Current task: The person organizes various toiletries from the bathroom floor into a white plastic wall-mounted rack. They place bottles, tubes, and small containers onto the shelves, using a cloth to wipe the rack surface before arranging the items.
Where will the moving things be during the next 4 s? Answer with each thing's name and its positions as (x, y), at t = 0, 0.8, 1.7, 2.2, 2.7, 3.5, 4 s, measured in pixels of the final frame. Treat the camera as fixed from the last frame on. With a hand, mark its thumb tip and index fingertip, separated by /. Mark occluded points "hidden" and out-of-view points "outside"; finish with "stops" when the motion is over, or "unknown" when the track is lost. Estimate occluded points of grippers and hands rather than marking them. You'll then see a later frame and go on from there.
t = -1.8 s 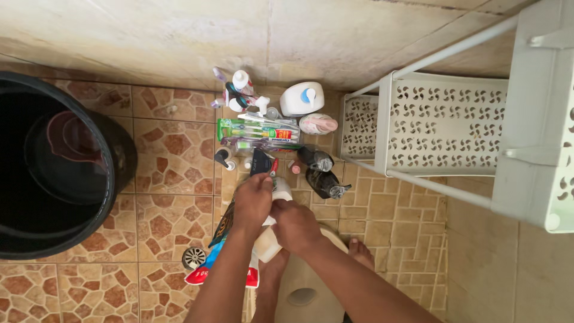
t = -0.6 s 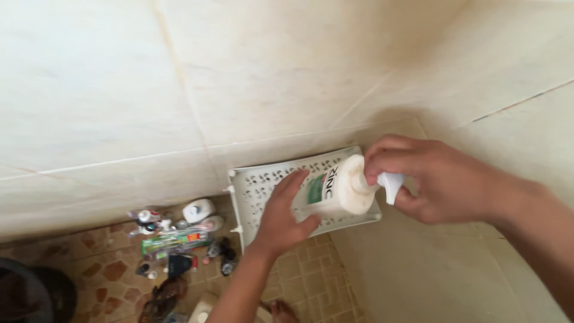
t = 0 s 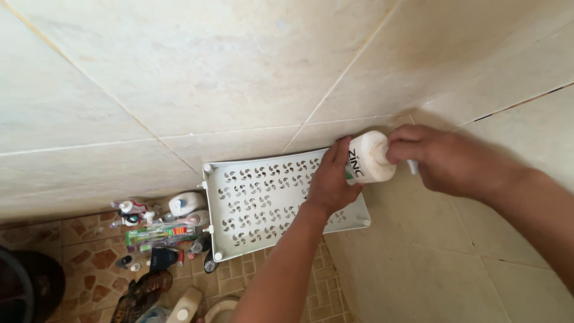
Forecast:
white Zinc shampoo pump bottle: (366, 159) (359, 159) hidden hidden hidden (357, 170) (357, 170)
floral bottle with pink pump: (198, 218) (198, 218) (198, 218) (198, 218) (193, 222) (223, 206) (336, 170)
left hand: (364, 185)/(347, 134) (358, 192)/(333, 145) (100, 293)/(101, 286) (169, 256)/(171, 250) (179, 253)/(181, 245) (266, 220)/(227, 186) (341, 192)/(322, 158)
right hand: (418, 161)/(384, 157) (399, 163)/(357, 147) (167, 283)/(149, 278) (213, 234)/(203, 221) (210, 229)/(206, 223) (258, 221)/(263, 192) (370, 169)/(353, 166)

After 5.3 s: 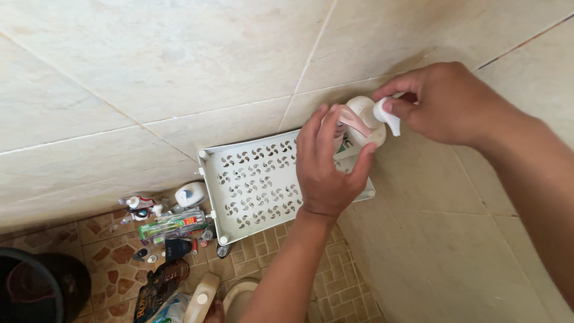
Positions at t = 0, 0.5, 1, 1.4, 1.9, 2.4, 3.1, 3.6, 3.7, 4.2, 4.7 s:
floral bottle with pink pump: (341, 130) (342, 128) (334, 132) (329, 135) stops
white Cetaphil bottle with blue pump: (190, 195) (190, 195) (190, 195) (190, 195) (190, 195) (201, 196) (170, 219) (140, 245) (155, 243) (209, 202) (158, 206)
left hand: (370, 144)/(335, 111) (358, 134)/(342, 98) (302, 150)/(287, 122) (160, 199)/(153, 184) (169, 213)/(166, 207) (191, 211)/(189, 204) (191, 226)/(170, 203) (155, 252)/(148, 209) (168, 244)/(166, 205) (179, 175)/(183, 162) (251, 195)/(222, 159)
right hand: (388, 107)/(380, 97) (383, 108)/(377, 97) (292, 154)/(276, 132) (189, 208)/(175, 184) (201, 197)/(199, 189) (207, 192)/(209, 184) (181, 219)/(183, 206) (181, 250)/(183, 185) (174, 260)/(183, 186) (212, 223)/(230, 169) (214, 209)/(227, 168)

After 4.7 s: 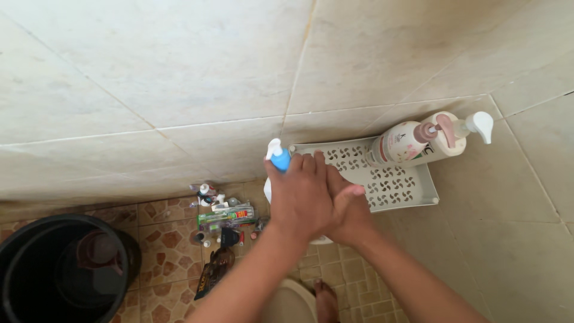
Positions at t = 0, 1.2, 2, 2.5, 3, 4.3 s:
white Cetaphil bottle with blue pump: (278, 188) (421, 187) (431, 178) stops
left hand: (356, 187)/(322, 156) (427, 214)/(397, 166) (436, 199)/(378, 155) (436, 202)/(388, 157) (286, 212)/(282, 230) outside
right hand: (308, 199)/(319, 165) (420, 205)/(438, 167) (436, 196)/(456, 169) (436, 210)/(457, 196) (304, 226)/(302, 214) (188, 180)/(164, 143)

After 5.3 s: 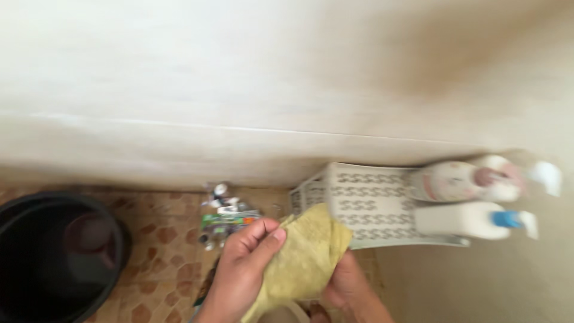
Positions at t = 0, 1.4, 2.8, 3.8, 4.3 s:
floral bottle with pink pump: (448, 181) (408, 193) (467, 198) (484, 187) (466, 179)
yellow cloth: (303, 256) (483, 209) (429, 268) (432, 271) (324, 248)
left hand: (281, 234)/(287, 242) (435, 190)/(421, 179) (484, 176)/(471, 170) (501, 203)/(487, 163) (311, 269)/(307, 254)
right hand: (325, 240)/(304, 230) (455, 229)/(449, 190) (467, 260)/(435, 243) (470, 262)/(434, 239) (364, 242)/(336, 226)

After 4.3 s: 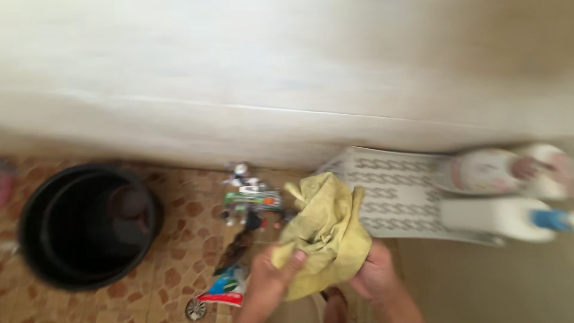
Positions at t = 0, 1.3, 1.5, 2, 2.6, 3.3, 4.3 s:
yellow cloth: (323, 235) (48, 153) (48, 153) (48, 153) hidden hidden hidden
black pump bottle with gold label: hidden (302, 217) (302, 217) (302, 217) (302, 217) (297, 209) (462, 178)
left hand: (304, 254)/(303, 239) (115, 218)/(116, 215) (172, 208)/(174, 202) (223, 200)/(223, 195) (246, 203)/(241, 197) (272, 202)/(270, 189) (459, 206)/(463, 156)
right hand: (361, 232)/(334, 213) (169, 185)/(170, 181) (207, 179)/(207, 174) (256, 190)/(254, 186) (296, 199)/(298, 194) (301, 224)/(301, 205) (482, 180)/(515, 188)

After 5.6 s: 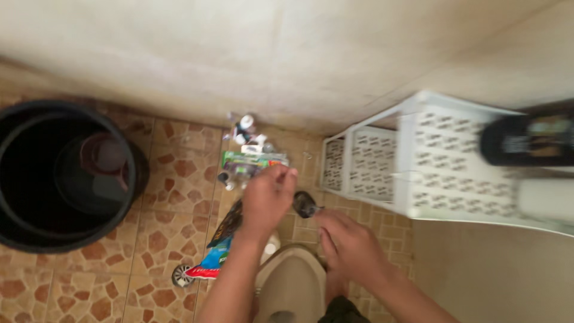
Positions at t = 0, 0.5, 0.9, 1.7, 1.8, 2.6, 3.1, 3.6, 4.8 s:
black pump bottle with white lettering: (305, 205) (297, 201) (304, 209) outside outside outside outside outside hidden
left hand: (294, 171)/(289, 173) (293, 219)/(290, 210) (297, 233)/(293, 202) (571, 215)/(567, 150) outside (562, 219)/(537, 162) (573, 229)/(538, 163) (376, 150)/(371, 126) (212, 135)/(218, 135)
right hand: (323, 233)/(318, 217) (313, 220)/(303, 209) (312, 229)/(314, 214) outside outside outside outside (466, 165)/(487, 119) (284, 129)/(271, 133)

